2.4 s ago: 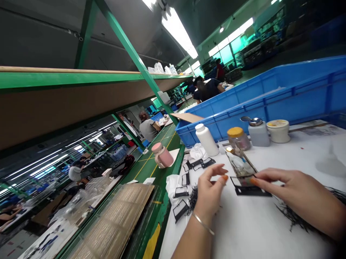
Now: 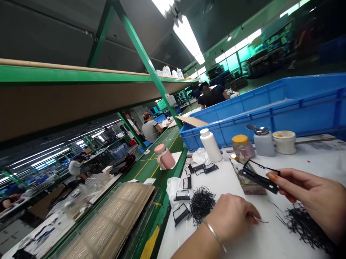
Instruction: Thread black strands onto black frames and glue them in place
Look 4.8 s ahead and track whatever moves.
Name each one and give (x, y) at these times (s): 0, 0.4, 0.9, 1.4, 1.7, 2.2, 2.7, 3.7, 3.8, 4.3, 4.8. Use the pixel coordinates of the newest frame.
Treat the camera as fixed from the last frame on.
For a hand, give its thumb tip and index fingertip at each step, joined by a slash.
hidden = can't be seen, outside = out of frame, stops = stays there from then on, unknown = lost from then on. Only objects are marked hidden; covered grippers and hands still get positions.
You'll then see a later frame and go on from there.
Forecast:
black plastic frame: (260, 177) (260, 175) (248, 189) (247, 190) (247, 191) (246, 190) (246, 190) (245, 190) (245, 190) (245, 191) (245, 186)
short black strand: (262, 221) (253, 194) (249, 195) hidden hidden hidden hidden hidden hidden hidden hidden
left hand: (251, 221)/(264, 221) (248, 197)/(250, 197) (246, 193)/(248, 193) (246, 195)/(251, 196) (245, 194)/(250, 197) (247, 194)/(250, 195) (245, 194)/(249, 195) (242, 193)/(246, 195) (241, 192)/(246, 195) (242, 190)/(247, 194) (242, 189)/(233, 172)
right hand: (270, 177)/(270, 176) (269, 175)/(271, 180) (253, 185)/(252, 191) (252, 188)/(250, 193) (252, 189)/(249, 192) (252, 187)/(250, 192) (252, 188)/(251, 192) (251, 191)/(247, 190) (251, 195)/(246, 191) (249, 197)/(247, 191) (253, 193)/(251, 187)

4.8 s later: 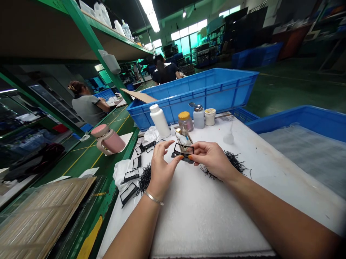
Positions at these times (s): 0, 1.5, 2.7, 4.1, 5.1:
short black strand: hidden hidden hidden (161, 170) (176, 157)
left hand: (181, 155)/(175, 143) (181, 153)/(177, 146) (168, 147)/(162, 139) (156, 168)/(162, 165) (174, 158)/(175, 157)
right hand: (187, 157)/(187, 152) (190, 160)/(182, 161) (188, 152)/(190, 158) (186, 153)/(189, 159) (186, 152)/(186, 156)

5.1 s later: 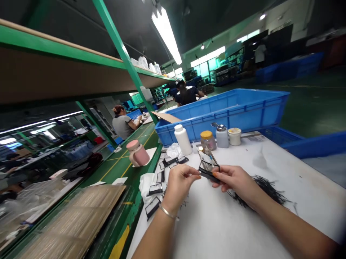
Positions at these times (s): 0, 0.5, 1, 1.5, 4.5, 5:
black plastic frame: (209, 172) (208, 176) (207, 178) (209, 179) stops
left hand: (200, 177)/(200, 175) (199, 177)/(203, 180) (201, 179)/(204, 180) (203, 179)/(207, 181) unknown
right hand: (211, 172)/(212, 177) (210, 176)/(210, 180) (209, 177)/(208, 180) (208, 182)/(211, 182) stops

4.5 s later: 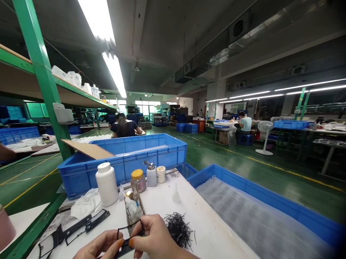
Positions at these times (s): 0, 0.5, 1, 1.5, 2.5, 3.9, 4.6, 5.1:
black plastic frame: (130, 237) (130, 240) (129, 241) (127, 241) (133, 231) (126, 233) (119, 231) (120, 234)
translucent glue squeeze bottle: (176, 196) (176, 196) (176, 196) (176, 196) (176, 196) (176, 196) (176, 196) (162, 196)
right hand: (126, 246)/(134, 238) (126, 248)/(134, 241) (133, 246)/(133, 239) (130, 245)/(131, 243) (140, 216)/(141, 234) (137, 227)/(140, 240) (171, 200)/(174, 196) (160, 199)/(163, 188)

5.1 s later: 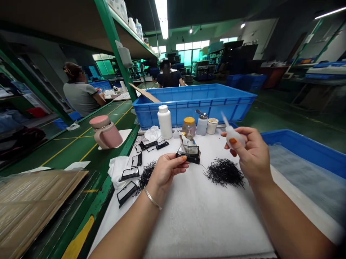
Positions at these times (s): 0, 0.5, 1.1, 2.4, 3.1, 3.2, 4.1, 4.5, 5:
black plastic frame: (189, 155) (194, 160) (194, 161) (189, 154) stops
translucent glue squeeze bottle: (234, 137) (218, 160) (215, 161) (221, 161) (220, 160) stops
left hand: (189, 157)/(186, 159) (195, 161)/(193, 163) (195, 162)/(193, 163) (190, 158)/(188, 159) stops
right hand: (230, 139)/(233, 132) (210, 164)/(212, 156) (208, 166)/(210, 158) (212, 165)/(215, 158) (211, 165)/(213, 158) stops

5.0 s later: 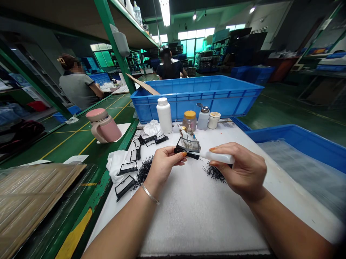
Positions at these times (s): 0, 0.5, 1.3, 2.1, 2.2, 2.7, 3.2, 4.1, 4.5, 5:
black plastic frame: (188, 149) (185, 146) (178, 142) (176, 140) (175, 139) (176, 140) (185, 146) stops
translucent glue squeeze bottle: (219, 158) (221, 157) (241, 134) (233, 140) (233, 140) (233, 140) hidden hidden hidden hidden
thin applicator stick: hidden hidden hidden hidden (188, 139) (195, 139) (204, 141) (205, 143) (207, 143) (209, 141)
left hand: (188, 152)/(187, 154) (185, 151)/(184, 152) (180, 147)/(177, 147) (177, 146)/(176, 144) (176, 145)/(175, 144) (177, 146)/(176, 144) (186, 151)/(185, 151) stops
right hand: (210, 161)/(212, 155) (212, 162)/(215, 155) (235, 137)/(244, 133) (198, 137)/(197, 134) (188, 143)/(187, 139) (202, 137)/(199, 135) (214, 140)/(210, 137) (213, 141)/(209, 140) (216, 140)/(212, 139) (222, 138)/(217, 137)

